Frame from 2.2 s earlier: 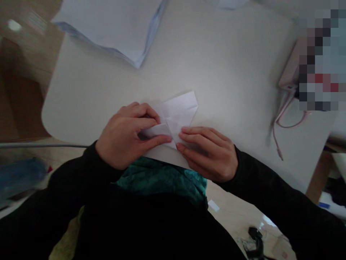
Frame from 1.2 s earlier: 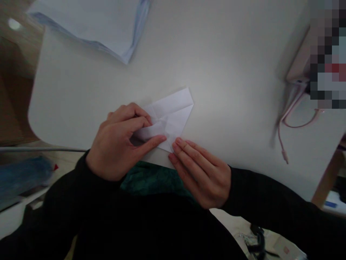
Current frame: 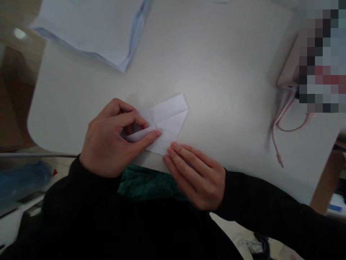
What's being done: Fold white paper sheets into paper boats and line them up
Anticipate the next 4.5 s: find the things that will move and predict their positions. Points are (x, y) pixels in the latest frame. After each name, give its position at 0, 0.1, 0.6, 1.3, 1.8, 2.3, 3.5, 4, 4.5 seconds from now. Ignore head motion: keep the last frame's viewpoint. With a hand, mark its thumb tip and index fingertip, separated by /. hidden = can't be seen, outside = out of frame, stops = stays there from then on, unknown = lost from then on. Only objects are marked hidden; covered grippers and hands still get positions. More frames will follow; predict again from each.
partly folded white paper sheet: (161, 123) (161, 123) (161, 123) (158, 125) (152, 126) (153, 128) (151, 130) (160, 128) (183, 172)
left hand: (157, 130)/(148, 128) (157, 129)/(148, 127) (156, 126)/(148, 126) (154, 126)/(143, 122) (166, 167)/(171, 146) (163, 171)/(164, 149) (153, 170)/(163, 162) (122, 150)/(109, 128) (172, 162)/(147, 111)
right hand: (174, 176)/(166, 161) (174, 175)/(165, 161) (173, 175)/(165, 161) (168, 176)/(158, 160) (171, 175)/(158, 160) (173, 171)/(154, 159) (173, 174)/(158, 162) (162, 181)/(155, 166) (158, 197)/(155, 192)

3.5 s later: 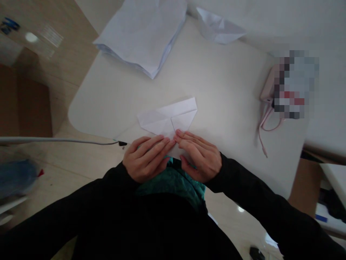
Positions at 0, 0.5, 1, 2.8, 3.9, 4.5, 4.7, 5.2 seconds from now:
partly folded white paper sheet: (170, 121) (177, 120) (197, 149) (207, 96) (214, 72) (218, 67) (218, 66) (219, 71)
left hand: (166, 156)/(178, 145) (144, 136)/(139, 117) (188, 142)/(174, 104) unknown
right hand: (185, 156)/(174, 145) (175, 163)/(170, 149) (177, 166)/(174, 163) (216, 81)/(216, 87) (209, 101)/(218, 77) (212, 92)/(222, 75) (218, 86)/(224, 77) (229, 76)/(231, 83)

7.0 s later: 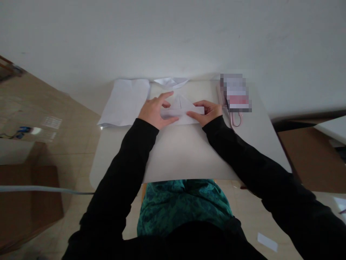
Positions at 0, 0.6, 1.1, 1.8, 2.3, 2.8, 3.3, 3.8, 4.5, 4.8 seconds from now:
left hand: (176, 117)/(172, 92) (176, 120)/(174, 92) (174, 122)/(181, 120) (172, 129)/(177, 122) (174, 129)/(177, 122) (169, 127)/(173, 123) (166, 126)/(170, 124) (169, 125)/(170, 122) stops
right hand: (186, 113)/(191, 107) (184, 117)/(187, 108) (187, 119)/(181, 119) (195, 117)/(192, 119) (198, 115)/(193, 119) (175, 121)/(176, 126) (200, 113)/(200, 117) (191, 121)/(186, 117) (196, 112)/(191, 113) (198, 114)/(196, 110)

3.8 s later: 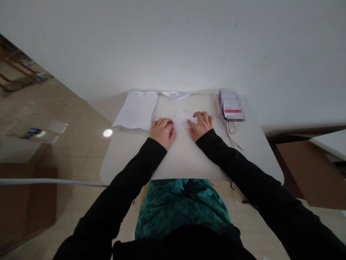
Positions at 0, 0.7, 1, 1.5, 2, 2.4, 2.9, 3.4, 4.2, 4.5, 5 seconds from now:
partly folded white paper sheet: (181, 121) (182, 121) (183, 121) (182, 126) (183, 116) (181, 106) (181, 121) stops
left hand: (173, 129)/(174, 127) (172, 130)/(173, 128) (174, 130)/(173, 127) (179, 133)/(174, 120) (173, 122)/(161, 109) (184, 118)/(177, 113) (177, 119)/(175, 107) (183, 135)/(180, 128) (180, 123)/(176, 125) (179, 124)/(174, 127) (175, 126)/(172, 129)
right hand: (192, 127)/(188, 123) (196, 120)/(192, 121) (198, 121)/(197, 119) (187, 128)/(191, 117) (188, 122)/(191, 123) (188, 124)/(183, 120) (190, 123)/(187, 118) (186, 130)/(183, 127) (190, 122)/(196, 121) stops

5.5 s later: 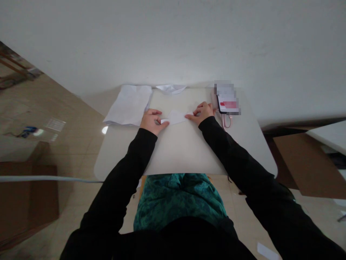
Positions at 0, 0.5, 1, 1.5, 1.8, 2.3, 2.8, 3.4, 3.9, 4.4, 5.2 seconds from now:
partly folded white paper sheet: (177, 117) (176, 118) (181, 116) (180, 118) (183, 116) (181, 113) (184, 113) (181, 118) (179, 116) (184, 114) (182, 118)
left hand: (167, 123)/(160, 126) (160, 127)/(159, 122) (177, 130)/(182, 123) (172, 129)/(173, 129) (183, 121)/(174, 118) (181, 122)/(171, 115) (183, 122)/(179, 110) (178, 105)/(187, 119) (185, 113)/(187, 124) (185, 118)/(179, 116) (185, 117)/(180, 118)
right hand: (185, 117)/(194, 118) (185, 116)/(194, 117) (187, 117)/(186, 117) (191, 119)/(186, 123) (194, 117)/(190, 122) (191, 118)/(191, 112) (185, 120)/(190, 113) (189, 116)/(192, 111) (188, 119)/(190, 113) (195, 110)/(192, 109) (188, 117)/(189, 118)

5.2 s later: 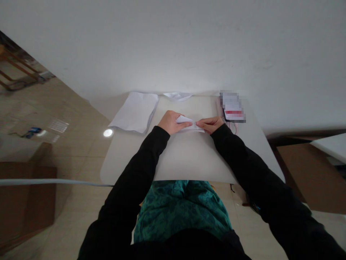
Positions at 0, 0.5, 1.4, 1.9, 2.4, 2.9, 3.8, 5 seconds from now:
partly folded white paper sheet: (189, 125) (191, 124) (192, 109) (192, 109) (192, 112) (191, 113) (192, 106) (185, 107)
left hand: (192, 124)/(187, 125) (192, 121)/(185, 117) (181, 107)/(181, 102) (181, 107)/(180, 105) (183, 114)/(175, 112) (182, 112)/(181, 112) (182, 113)/(179, 109) (195, 116)/(194, 112)
right hand: (195, 124)/(195, 125) (196, 121)/(197, 122) (204, 114)/(205, 113) (204, 114)/(204, 113) (205, 112)/(206, 112) (204, 113)/(204, 114) (204, 114)/(206, 111) (196, 124)/(191, 124)

